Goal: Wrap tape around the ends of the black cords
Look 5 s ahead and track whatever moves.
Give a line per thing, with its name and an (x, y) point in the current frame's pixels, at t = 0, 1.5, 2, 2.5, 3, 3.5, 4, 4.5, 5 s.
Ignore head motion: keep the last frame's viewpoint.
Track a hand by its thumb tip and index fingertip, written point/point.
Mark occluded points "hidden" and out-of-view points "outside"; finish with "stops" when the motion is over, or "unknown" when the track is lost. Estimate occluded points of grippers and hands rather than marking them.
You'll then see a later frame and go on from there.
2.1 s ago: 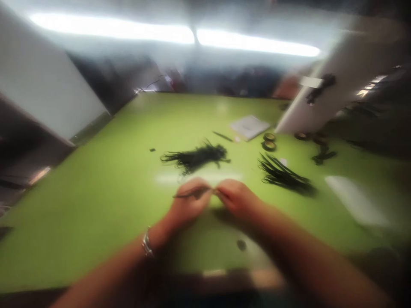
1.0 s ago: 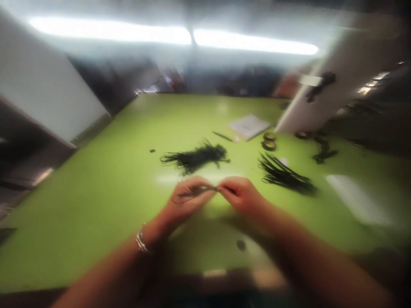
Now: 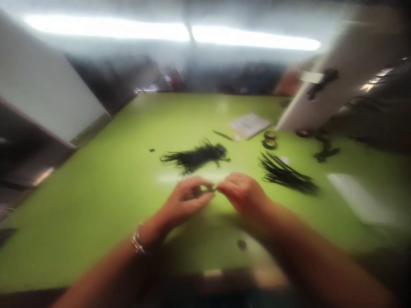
black tape roll: (196, 194) hidden hidden (201, 209) (197, 203) (198, 202) (198, 202) (194, 190) hidden
left hand: (214, 194)/(214, 193) (210, 199)/(212, 200) (212, 194)/(211, 194) (210, 195)/(213, 198) (210, 192)/(209, 197) (212, 195)/(214, 198) (213, 190)/(208, 197) (211, 190)/(210, 174) (209, 188)/(211, 190)
right hand: (221, 188)/(220, 192) (215, 198)/(215, 201) (224, 188)/(218, 188) (214, 195)/(216, 205) (223, 188)/(218, 186) (217, 193)/(217, 202) (223, 186)/(222, 190) (218, 189)/(223, 198) (224, 186)/(217, 186)

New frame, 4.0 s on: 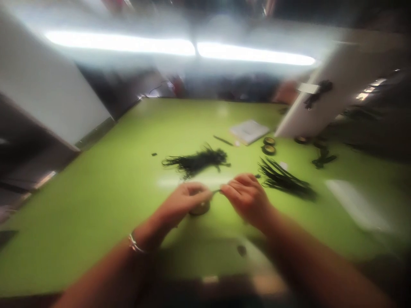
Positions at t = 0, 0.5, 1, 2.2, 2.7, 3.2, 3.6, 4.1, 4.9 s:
black tape roll: (200, 206) (196, 194) hidden (205, 211) (213, 229) (223, 255) (208, 233) (200, 209) (205, 216)
black looped cord: (215, 192) (212, 193) (213, 190) (217, 201) (260, 220) (314, 245) (293, 194) (267, 168) hidden
left hand: (214, 194)/(209, 202) (212, 195)/(211, 179) (210, 193)/(212, 195) (217, 202)/(215, 207) unknown
right hand: (224, 191)/(223, 194) (218, 194)/(223, 203) (224, 191)/(218, 191) (217, 199)/(230, 211) unknown

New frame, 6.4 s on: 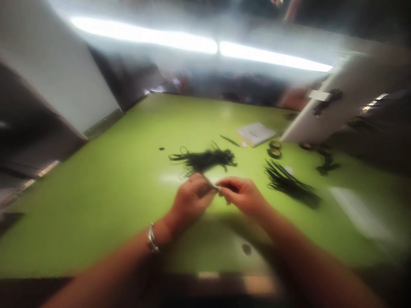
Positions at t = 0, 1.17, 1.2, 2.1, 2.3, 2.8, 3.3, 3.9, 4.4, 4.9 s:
black tape roll: hidden (206, 206) (206, 206) (205, 205) (203, 203) (206, 205) (204, 206) (206, 207) (198, 192) (203, 206)
black looped cord: (211, 183) (203, 182) (202, 181) (204, 182) (205, 182) (206, 182) (201, 185) (202, 186) (202, 189) (206, 191)
left hand: (214, 190)/(213, 192) (219, 188)/(217, 196) (218, 188)/(217, 196) (214, 184)/(215, 193) (213, 182)/(211, 193) (214, 182)/(213, 196) (214, 186)/(209, 201) (216, 185)/(207, 205) (219, 190)/(215, 194) (217, 184)/(211, 198)
right hand: (220, 191)/(216, 190) (223, 184)/(220, 184) (224, 183)/(222, 183) (219, 187)/(218, 192) (230, 174)/(223, 177) (221, 187)/(217, 191) (217, 197)/(213, 193) (220, 193)/(218, 198) (218, 193)/(217, 198) (223, 193)/(223, 201)

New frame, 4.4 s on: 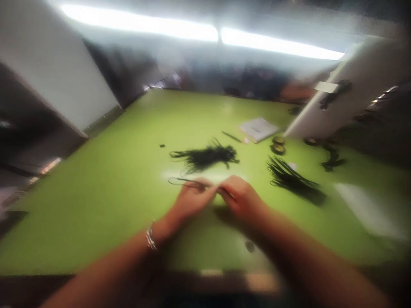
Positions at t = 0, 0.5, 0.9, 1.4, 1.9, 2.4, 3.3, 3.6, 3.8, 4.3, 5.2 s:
black tape roll: (200, 189) (206, 203) (206, 203) (206, 201) (203, 201) (208, 200) (202, 188) stops
black looped cord: (204, 186) (208, 188) (207, 186) (213, 189) (215, 189) (212, 188) (217, 187) (217, 185) (218, 185) (221, 184) (222, 186)
right hand: (220, 190)/(220, 195) (226, 191)/(226, 198) (220, 191)/(219, 194) (229, 187)/(229, 195) (222, 190)/(224, 199) (232, 188)/(226, 191) (234, 182)/(229, 184) (228, 184)/(228, 186) (226, 187)/(225, 189) (232, 180)/(233, 185) (234, 185)/(231, 188)

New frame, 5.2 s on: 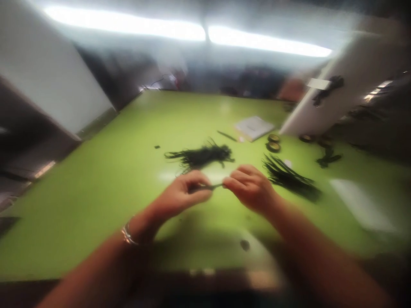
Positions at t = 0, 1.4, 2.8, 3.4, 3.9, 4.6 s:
left hand: (211, 192)/(211, 191) (211, 194)/(214, 193) (210, 191)/(213, 182) (209, 186)/(208, 191) (211, 192)/(214, 187) (210, 189)/(211, 192)
right hand: (226, 184)/(224, 187) (217, 190)/(218, 196) (215, 191)/(215, 199) (216, 189)/(213, 191) (220, 185)/(220, 189) (214, 191)/(217, 202)

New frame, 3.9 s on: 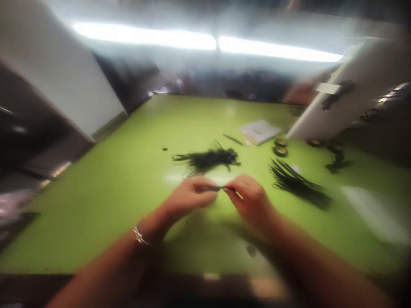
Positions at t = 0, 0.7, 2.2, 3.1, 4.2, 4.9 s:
black tape roll: hidden hidden hidden (217, 210) (211, 197) (211, 198)
black looped cord: hidden hidden hidden (213, 154) (208, 179) (209, 180)
right hand: (227, 189)/(227, 192) (221, 194)/(224, 205) (365, 292)/(337, 272) (217, 154)/(215, 156) (228, 184)/(226, 187) (230, 188)/(225, 195)

